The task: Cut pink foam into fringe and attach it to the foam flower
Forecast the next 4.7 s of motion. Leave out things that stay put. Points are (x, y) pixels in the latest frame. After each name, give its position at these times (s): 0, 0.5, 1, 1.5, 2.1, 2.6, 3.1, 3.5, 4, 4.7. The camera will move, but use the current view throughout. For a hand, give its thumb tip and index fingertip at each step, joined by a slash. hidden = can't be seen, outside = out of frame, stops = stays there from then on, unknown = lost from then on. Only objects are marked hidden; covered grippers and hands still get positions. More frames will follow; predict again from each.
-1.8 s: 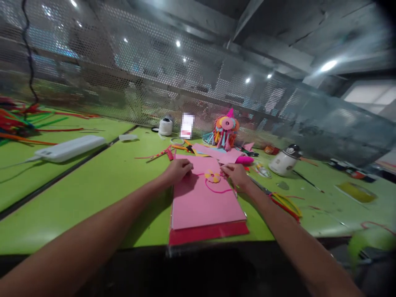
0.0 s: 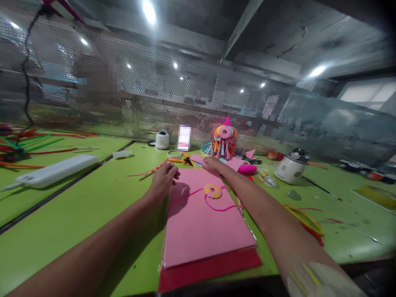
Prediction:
long pink foam sheet: (208, 155) (205, 149) (214, 157) (181, 187) (192, 165) (200, 170) (196, 177) (197, 179) (198, 178) (200, 183)
left hand: (179, 167)/(178, 172) (182, 169)/(181, 171) (188, 169)/(190, 170) (185, 169)/(194, 168) (188, 175)/(192, 166) (193, 180)/(201, 177) (193, 173)/(195, 173) (194, 175)/(195, 176) stops

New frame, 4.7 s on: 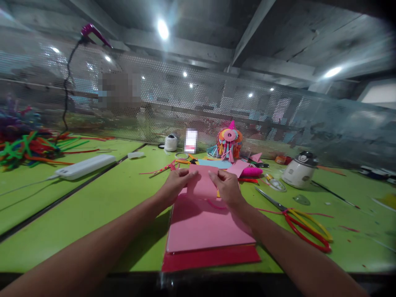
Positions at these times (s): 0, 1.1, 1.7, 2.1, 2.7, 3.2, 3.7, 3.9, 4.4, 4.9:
long pink foam sheet: (203, 181) (204, 174) (204, 170) (201, 168) (205, 172) (209, 175) (204, 172) (201, 170) (196, 172) (196, 171)
left hand: (198, 172)/(200, 175) (194, 166)/(194, 173) (194, 167)/(194, 173) (190, 165)/(189, 170) (193, 168)/(193, 174) (198, 170)/(197, 179) (192, 167)/(191, 176) (191, 165)/(189, 174) (188, 165)/(184, 176) (188, 163)/(185, 173)
right hand: (211, 173)/(219, 184) (217, 164)/(207, 163) (211, 173)/(212, 170) (215, 169)/(218, 174) (219, 164)/(217, 171) (221, 163)/(221, 172) (216, 165)/(218, 176) (209, 170)/(216, 182) (207, 175)/(212, 185) (210, 172)/(213, 184)

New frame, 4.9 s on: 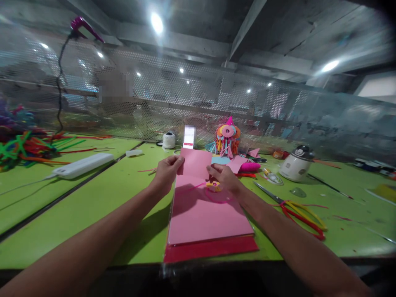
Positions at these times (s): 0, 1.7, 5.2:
long pink foam sheet: (195, 167) (206, 152) (220, 164)
bright pink yarn skein: (249, 167) (249, 167) (220, 156)
left hand: (186, 160)/(184, 170) (177, 163)/(177, 165) (211, 161)/(209, 159)
right hand: (208, 168)/(211, 179) (210, 145)/(209, 145) (226, 160)/(223, 152)

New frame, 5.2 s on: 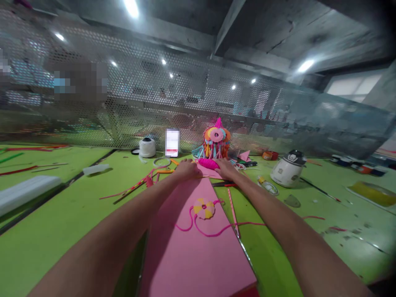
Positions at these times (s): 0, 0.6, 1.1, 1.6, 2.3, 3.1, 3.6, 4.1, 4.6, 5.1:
long pink foam sheet: (209, 172) (197, 170) (197, 170) (197, 170) (197, 170) hidden hidden hidden hidden hidden
pack of colored sheets: (195, 243) (195, 243) (192, 246) (214, 211) (217, 247) (195, 264) outside stops
bright pink yarn skein: (209, 164) (210, 191) stops
pale yellow sheet: hidden hidden hidden (176, 220) (191, 209) (159, 163) (195, 188) (201, 189) (197, 198) (195, 198)
small pink foam piece: hidden hidden hidden (161, 212) (181, 197) (113, 167) (159, 194) (175, 191) hidden hidden
left hand: (199, 173)/(197, 170) (148, 217)/(150, 209) (180, 222)/(183, 205) (229, 262)/(218, 211) (190, 198)/(179, 190) (131, 159)/(131, 158) (172, 179)/(172, 180) (183, 186)/(192, 182) (190, 200)/(195, 188) (187, 201)/(192, 187)
right hand: (215, 169)/(212, 159) (185, 218)/(174, 210) (200, 188)/(193, 187) (220, 173)/(206, 181) (209, 194)/(209, 178) (183, 195)/(183, 187) (206, 181)/(208, 182) (210, 182)/(212, 186) (206, 190)/(207, 189) (211, 186)/(202, 193)

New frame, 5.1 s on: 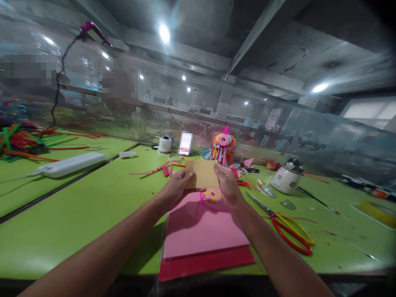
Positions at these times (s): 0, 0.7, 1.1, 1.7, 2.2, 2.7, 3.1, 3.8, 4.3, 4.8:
pale yellow sheet: (202, 174) (200, 174) (205, 187) (193, 200) hidden hidden hidden hidden hidden hidden
small pink foam piece: hidden hidden hidden (201, 192) (200, 191) (201, 189) (202, 187) (198, 191) (202, 185) (201, 178)
left hand: (196, 174)/(200, 167) (197, 175)/(200, 169) (197, 184)/(204, 183) (201, 187)/(210, 193) (206, 187)/(211, 192) (208, 189)/(212, 190) (206, 184)/(210, 186) (209, 193)/(207, 193) (210, 197)/(208, 201) (207, 189)/(207, 191)
right hand: (214, 167)/(207, 174) (210, 170)/(215, 182) (227, 185)/(214, 168) (210, 185)/(208, 192) (205, 183)/(207, 191) (203, 184)/(208, 191) (204, 179)/(204, 181) (202, 183)/(208, 189) (207, 178)/(216, 184) (201, 182)/(208, 186)

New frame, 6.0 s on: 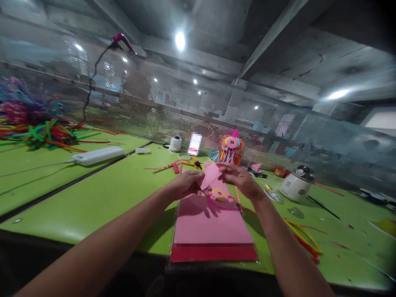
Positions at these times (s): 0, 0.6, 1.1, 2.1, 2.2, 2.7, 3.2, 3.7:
left hand: (207, 175)/(210, 181) (211, 181)/(216, 189) (214, 179)/(217, 189) (215, 178)/(215, 184) (215, 178)/(214, 184) (213, 178)/(217, 186) (215, 179)/(214, 189) (215, 179)/(214, 189)
right hand: (223, 175)/(217, 164) (217, 181)/(216, 184) (216, 178)/(219, 183) (216, 175)/(218, 181) (215, 174)/(218, 181) (215, 175)/(217, 181) (214, 177)/(217, 183) (213, 178)/(217, 185)

